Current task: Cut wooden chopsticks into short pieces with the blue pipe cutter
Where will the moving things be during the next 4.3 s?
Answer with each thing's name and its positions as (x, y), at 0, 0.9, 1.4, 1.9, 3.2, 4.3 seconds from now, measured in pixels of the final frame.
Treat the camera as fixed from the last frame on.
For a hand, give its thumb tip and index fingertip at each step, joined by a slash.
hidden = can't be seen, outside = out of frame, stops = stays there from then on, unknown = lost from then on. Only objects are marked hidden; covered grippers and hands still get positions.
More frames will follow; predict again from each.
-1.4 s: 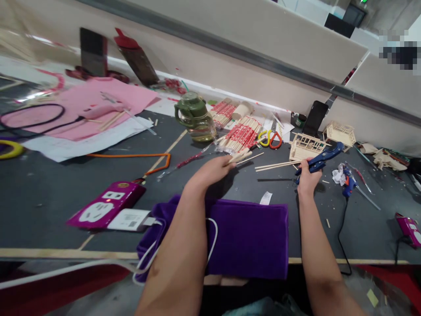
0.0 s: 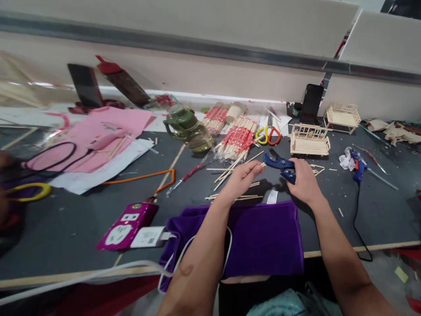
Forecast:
blue pipe cutter: (280, 165) (276, 167) (274, 167) (274, 166) (277, 167) (300, 154)
left hand: (264, 167)/(261, 176) (263, 168)/(261, 175) (259, 166)/(262, 171) (257, 166)/(262, 164) (260, 168)/(263, 169) (257, 168)/(259, 174)
right hand: (288, 179)/(286, 163) (286, 182)/(284, 164) (285, 183)/(284, 165) (285, 183)/(283, 165) (278, 179)/(281, 179) (288, 166)/(288, 164)

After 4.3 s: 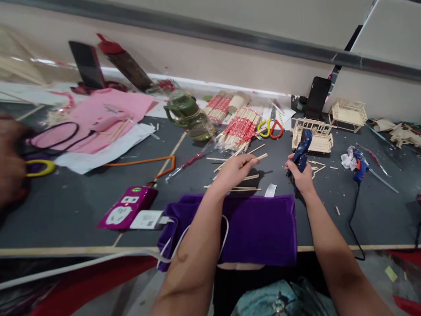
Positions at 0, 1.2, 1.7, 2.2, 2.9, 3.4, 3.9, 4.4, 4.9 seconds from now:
blue pipe cutter: (302, 150) (288, 154) (285, 157) (287, 157) (285, 158) (285, 158) (290, 152) (287, 154) (279, 158)
bundle of wooden chopsticks: (226, 167) (237, 167) (239, 168) (238, 151) (243, 172) (247, 176) (242, 171) (247, 178) (226, 148)
left hand: (257, 161)/(259, 167) (249, 174)/(249, 170) (248, 173)/(250, 170) (243, 149)/(246, 146) (255, 177)/(248, 177) (251, 180)/(249, 181) (254, 180)/(249, 176) (252, 185)/(249, 184) (234, 149)/(231, 141)
right hand: (288, 161)/(289, 159) (282, 168)/(281, 162) (280, 169)/(280, 161) (281, 169)/(281, 160) (280, 170)/(280, 161) (280, 170)/(280, 161) (283, 165)/(283, 159) (282, 165)/(281, 159) (276, 169)/(277, 158)

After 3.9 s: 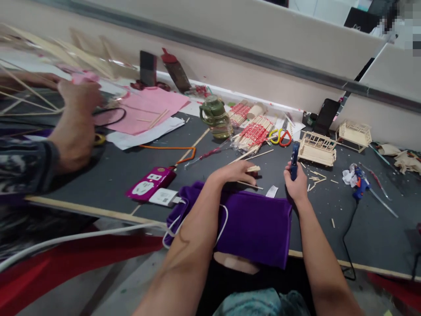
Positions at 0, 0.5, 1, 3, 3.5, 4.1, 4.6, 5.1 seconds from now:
blue pipe cutter: (294, 161) (291, 162) (284, 164) (279, 167) (281, 168) (284, 165) (282, 167) (297, 166)
bundle of wooden chopsticks: (250, 170) (254, 177) (239, 149) (248, 158) (244, 154) (244, 157) (248, 156) (242, 153)
left hand: (259, 181)/(254, 177) (256, 185)/(253, 184) (246, 152)/(244, 144) (260, 150)/(257, 144) (249, 143)/(253, 147) (251, 151)/(254, 163) (257, 151)/(256, 168) (245, 138)/(243, 157)
right hand: (286, 171)/(287, 166) (285, 171)/(286, 166) (280, 174)/(282, 165) (278, 178)/(280, 166) (280, 178)/(281, 166) (281, 174)/(284, 162) (279, 176)/(282, 163) (286, 172)/(289, 165)

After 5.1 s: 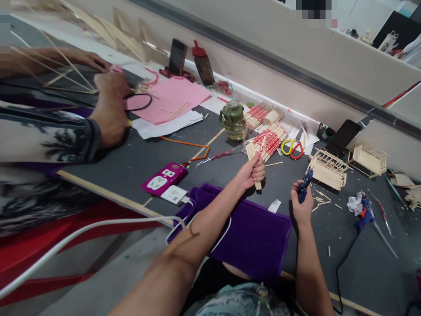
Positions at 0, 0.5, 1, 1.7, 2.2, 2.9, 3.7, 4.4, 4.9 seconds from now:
blue pipe cutter: (305, 186) (302, 185) (304, 185) (301, 179) (301, 174) (282, 182) (285, 185) stops
bundle of wooden chopsticks: (254, 166) (261, 165) (264, 156) (270, 154) (269, 159) (266, 171) (260, 160) (269, 163) (270, 164)
pair of wooden chopsticks: hidden hidden hidden hidden hidden hidden (293, 179) (298, 188) (291, 172)
left hand: (259, 150)/(254, 167) (266, 168)/(264, 167) (271, 156)/(270, 160) (280, 160)/(276, 160) (277, 172)/(282, 153) (276, 171)/(275, 177) (270, 160)/(268, 163) (273, 163)/(275, 160) (277, 179)/(280, 177)
right hand: (293, 190)/(297, 183) (291, 191)/(296, 183) (292, 190)/(296, 181) (291, 185)/(295, 177) (289, 181)/(290, 179) (279, 179)/(283, 172) (289, 177)/(287, 178) (298, 185)/(299, 184) (290, 177)/(289, 174)

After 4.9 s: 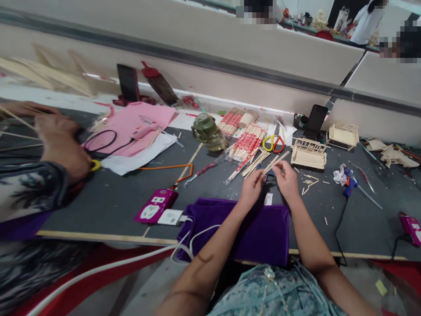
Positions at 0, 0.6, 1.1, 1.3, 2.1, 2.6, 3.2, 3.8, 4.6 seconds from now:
blue pipe cutter: (269, 174) (279, 171) (286, 164) (289, 162) (288, 168) (288, 170) (286, 168) (273, 182) (272, 188)
pair of wooden chopsticks: (274, 164) (262, 166) (276, 163) (276, 158) (260, 160) (269, 161) (267, 159) (263, 160) (270, 164)
left hand: (263, 174)/(267, 171) (265, 174)/(263, 178) (274, 173)/(274, 177) (277, 169)/(275, 172) (269, 168)/(266, 168) (272, 172)/(271, 171) (271, 171)/(270, 171) (267, 171)/(267, 168) (265, 172)/(265, 173)
right hand: (274, 169)/(273, 166) (288, 176)/(287, 170) (271, 175)/(282, 163) (278, 172)/(285, 161) (282, 180)/(285, 162) (280, 179)/(283, 166) (279, 179)/(281, 166) (272, 186)/(282, 174) (273, 165)/(271, 164)

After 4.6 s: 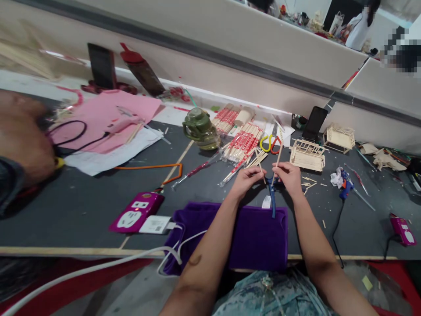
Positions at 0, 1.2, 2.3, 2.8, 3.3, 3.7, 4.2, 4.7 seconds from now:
blue pipe cutter: (272, 189) (272, 189) (274, 184) (296, 177) (288, 176) (283, 176) (282, 177) (280, 180)
pair of wooden chopsticks: (270, 167) (268, 163) (260, 169) (259, 167) (263, 167) (265, 169) (263, 174) (261, 177)
right hand: (273, 167)/(271, 166) (263, 170)/(261, 173) (273, 198)/(285, 179) (303, 183)/(286, 176) unknown

